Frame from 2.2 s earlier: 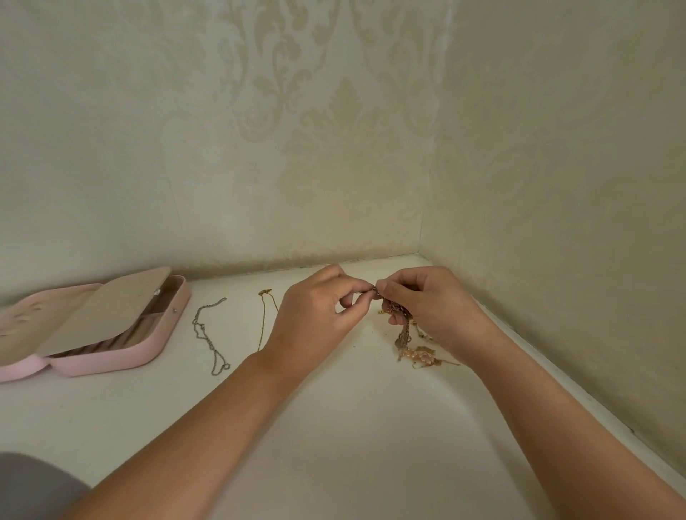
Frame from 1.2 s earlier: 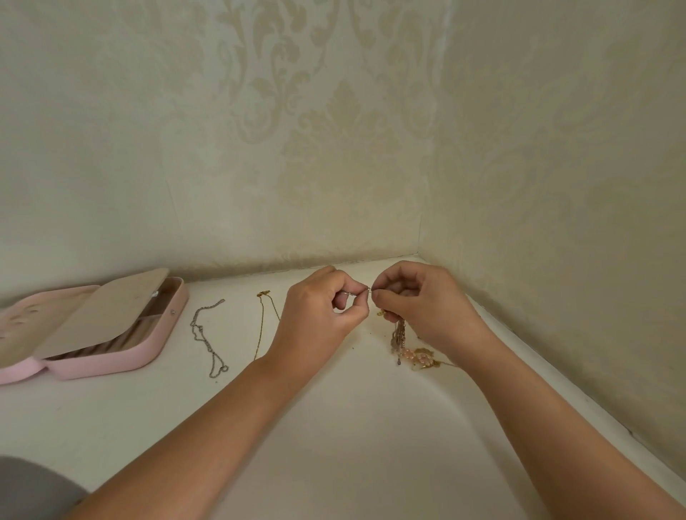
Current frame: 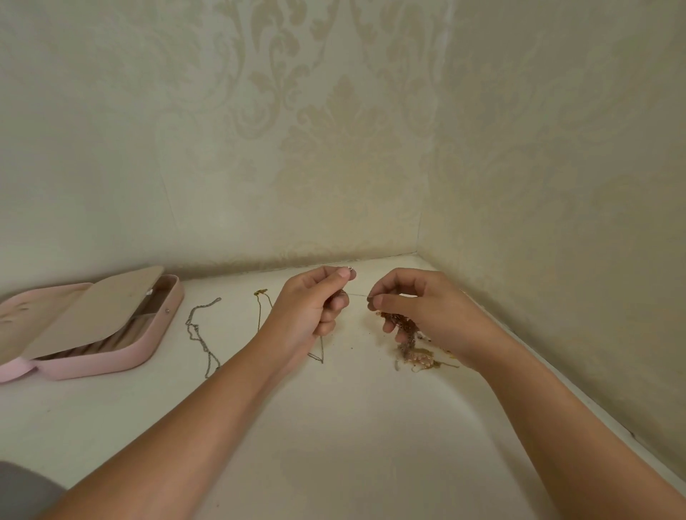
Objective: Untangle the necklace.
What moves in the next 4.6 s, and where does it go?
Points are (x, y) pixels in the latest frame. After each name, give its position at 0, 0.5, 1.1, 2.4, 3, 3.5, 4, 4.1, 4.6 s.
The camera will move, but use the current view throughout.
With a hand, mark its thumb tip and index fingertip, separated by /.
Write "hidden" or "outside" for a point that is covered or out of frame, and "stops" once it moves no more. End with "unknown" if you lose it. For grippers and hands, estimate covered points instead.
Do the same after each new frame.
silver necklace with round pendant: (320, 352) (338, 345) (328, 293) (342, 356) (279, 323) (273, 314) (311, 409) (320, 425) (316, 433)
tangled bunch of chains: (405, 330) (446, 345) (538, 340) (448, 368) stops
left hand: (347, 271)/(356, 279) (307, 261)/(308, 268) (259, 251)/(260, 257) (367, 292)/(391, 293) (358, 326)/(366, 349) (297, 337)/(298, 362) (249, 400)/(253, 413) (248, 406)/(253, 419) (226, 338)/(231, 342)
right hand: (372, 302)/(370, 305) (398, 292)/(385, 301) (462, 275)/(458, 289) (384, 324)/(372, 302) (363, 342)/(370, 346) (293, 340)/(307, 326) (325, 373)/(353, 344) (332, 386)/(360, 354) (282, 333)/(305, 312)

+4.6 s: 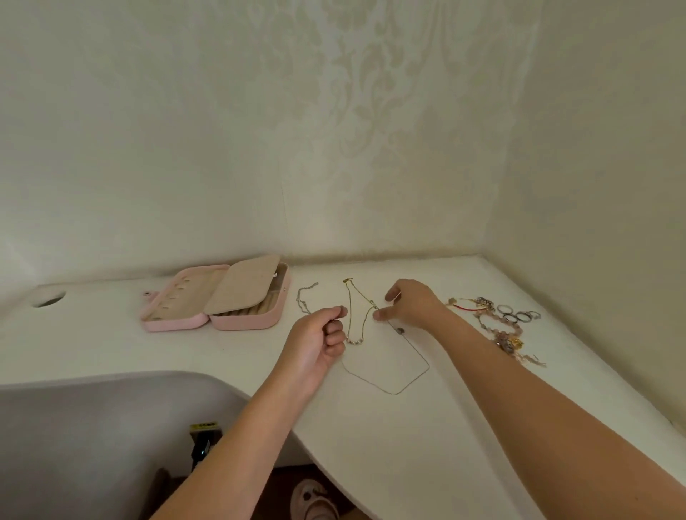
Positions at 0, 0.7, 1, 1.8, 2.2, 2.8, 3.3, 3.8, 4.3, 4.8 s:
silver necklace with round pendant: (399, 388) (406, 375) (407, 375) (415, 345) (413, 342) (414, 341) (412, 337) (412, 338) (412, 328) (412, 328)
left hand: (339, 313)/(345, 316) (345, 282)/(352, 286) (358, 291)/(364, 295) (418, 290)/(420, 292) (411, 284)/(416, 288) (412, 289)/(421, 295) (417, 286)/(423, 291) (422, 291)/(423, 297) (423, 280)/(427, 286) (422, 279)/(427, 281)
right hand: (371, 313)/(386, 299) (376, 303)/(377, 303) (391, 302)/(396, 312) (431, 293)/(435, 294) (423, 288)/(418, 285) (424, 289)/(420, 289) (427, 283)/(426, 282) (427, 289)/(423, 287) (429, 281)/(423, 280) (438, 276)/(434, 273)

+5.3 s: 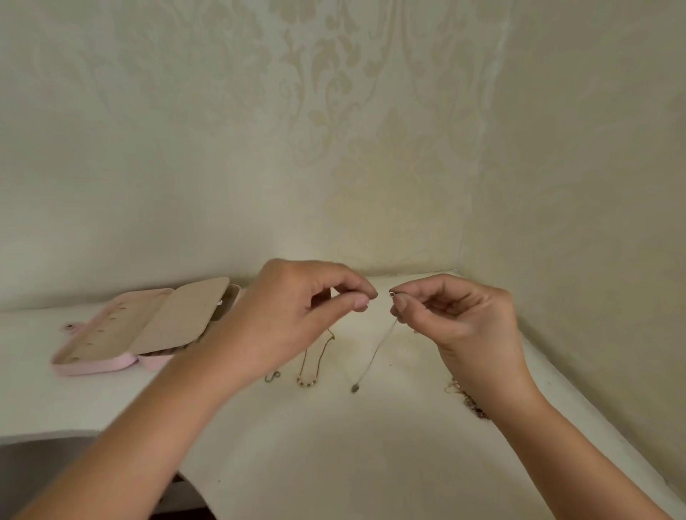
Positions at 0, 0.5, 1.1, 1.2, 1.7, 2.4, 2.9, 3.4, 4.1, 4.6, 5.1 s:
silver necklace with round pendant: (358, 383) (376, 403) (397, 445) (402, 419) (420, 446) (415, 446) (441, 389) (432, 406) (452, 426) (447, 429) hidden
left hand: (368, 300)/(379, 301) (386, 273)/(395, 278) (398, 267)/(413, 271) (397, 269)/(412, 276) (408, 277)/(412, 284) (418, 272)/(427, 267) (425, 271)/(435, 263) (437, 276)/(441, 271) (433, 268)/(440, 263) (424, 265)/(425, 259) (392, 296)/(398, 310)
right hand: (391, 303)/(394, 301) (400, 302)/(396, 298) (396, 297)/(407, 291) (400, 299)/(409, 290) (408, 288)/(420, 295) (409, 288)/(421, 284) (438, 273)/(438, 276) (440, 270)/(436, 273) (430, 272)/(432, 275) (434, 275)/(423, 274) (419, 301)/(419, 291)

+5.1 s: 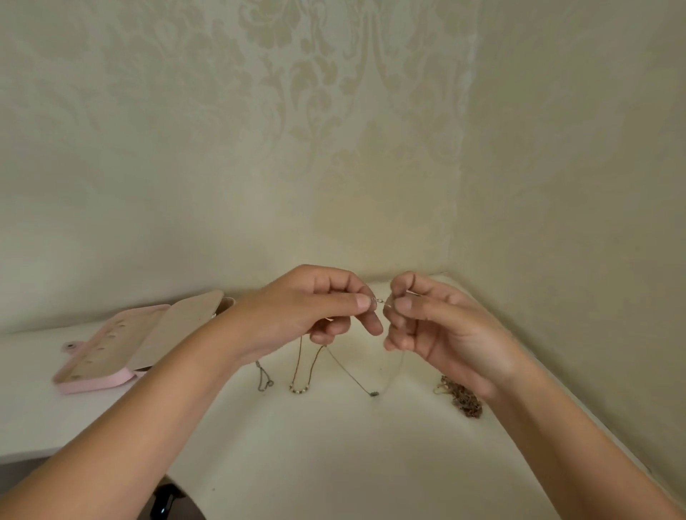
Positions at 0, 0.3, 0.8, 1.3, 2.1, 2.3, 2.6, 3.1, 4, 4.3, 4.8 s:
silver necklace with round pendant: (373, 391) (373, 416) (354, 354) (364, 343) stops
tangled bunch of chains: (463, 398) (463, 398) (463, 398) (463, 398) (463, 398) (463, 398) (463, 398) (463, 398) (446, 396) (443, 387) (486, 400)
red cord bracelet: (424, 333) (426, 334) (427, 335) (419, 330) (401, 303) (385, 304) (364, 300) stops
pink bead bracelet: hidden hidden (447, 353) (447, 353) (447, 353) (447, 353) (444, 348) (439, 337) (428, 338) stops
small rose-gold chain: (442, 387) (442, 387) (442, 387) (442, 387) (442, 387) (442, 387) (442, 387) (442, 387) hidden hidden (424, 343)
left hand: (369, 301)/(373, 315) (358, 299)/(361, 303) (342, 294)/(344, 306) (405, 324)/(422, 313) (388, 297)/(388, 309) (376, 291)/(367, 279) (455, 341)/(464, 336) (457, 358)/(452, 338) (451, 424)/(453, 399) (418, 381)/(419, 380) (425, 388)/(424, 345)
right hand: (394, 305)/(394, 296) (396, 301)/(393, 289) (458, 321)/(444, 318) (432, 322)/(432, 327) (470, 318)/(459, 313) (440, 323)/(448, 328) (460, 326)/(465, 332) (469, 343)/(461, 340) (460, 404)/(468, 391) (485, 402)/(489, 391) (536, 454)/(529, 441)

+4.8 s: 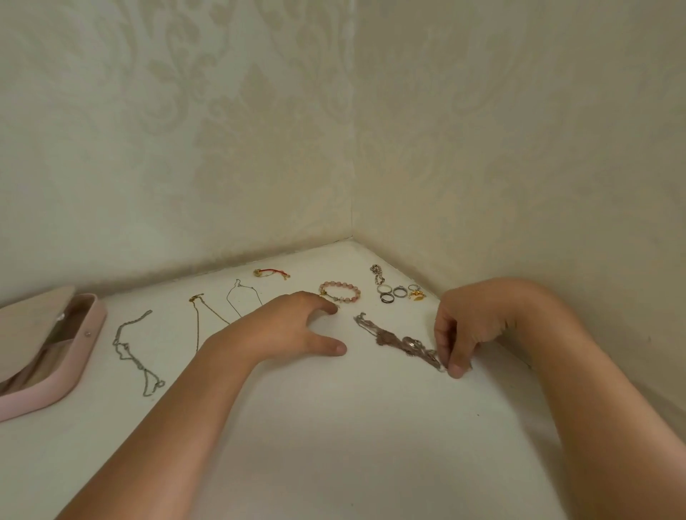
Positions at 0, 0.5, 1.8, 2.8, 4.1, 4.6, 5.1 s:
tangled bunch of chains: (402, 343) (438, 371) (353, 288) (324, 269) (290, 268) (273, 282) (310, 289)
pink bead bracelet: (340, 291) (340, 291) (340, 291) (340, 291) (337, 291) (356, 280) hidden
small rose-gold chain: (339, 301) (358, 287) stops
left hand: (345, 346)/(339, 306) (431, 378)/(425, 367) (358, 266)/(364, 275) (352, 261)/(351, 259) (285, 236)/(296, 239) (279, 235)/(285, 225) (315, 245)/(317, 229)
right hand: (449, 379)/(443, 369) (458, 384)/(451, 365) (378, 267)/(366, 260) (367, 253)/(372, 264) (357, 297)/(354, 288) (328, 315)/(332, 295) (319, 316)/(311, 307)

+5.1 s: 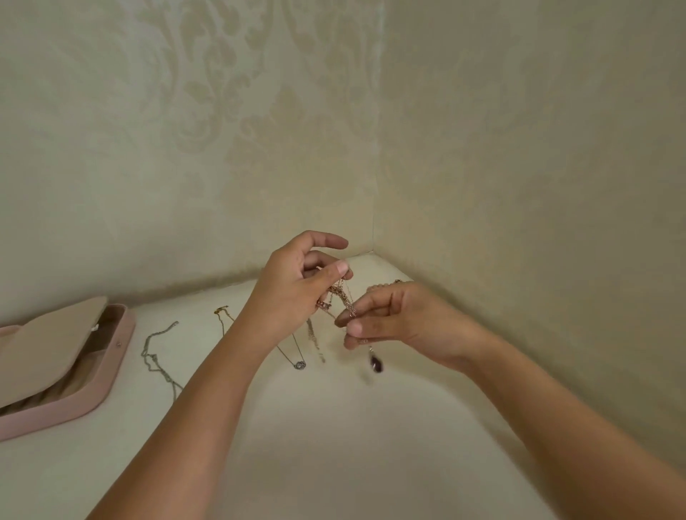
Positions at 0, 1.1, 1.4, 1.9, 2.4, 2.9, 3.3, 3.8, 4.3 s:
tangled bunch of chains: (339, 306) (390, 360) (387, 342) (376, 341) (369, 343) (393, 346) (355, 350) (384, 396) (387, 358)
left hand: (345, 261)/(347, 245) (403, 344)/(422, 338) (403, 315)/(407, 312) (392, 309)/(393, 305) (376, 278)/(379, 305) (356, 258)/(362, 282) (324, 257)/(319, 283) (386, 370)/(406, 357) (388, 354)/(387, 346)
right hand: (349, 333)/(341, 325) (407, 315)/(408, 319) (418, 263)/(423, 285) (413, 270)/(397, 278) (398, 273)/(390, 281) (396, 269)/(392, 277) (383, 328)/(387, 330) (406, 325)/(381, 315) (421, 316)/(380, 261)

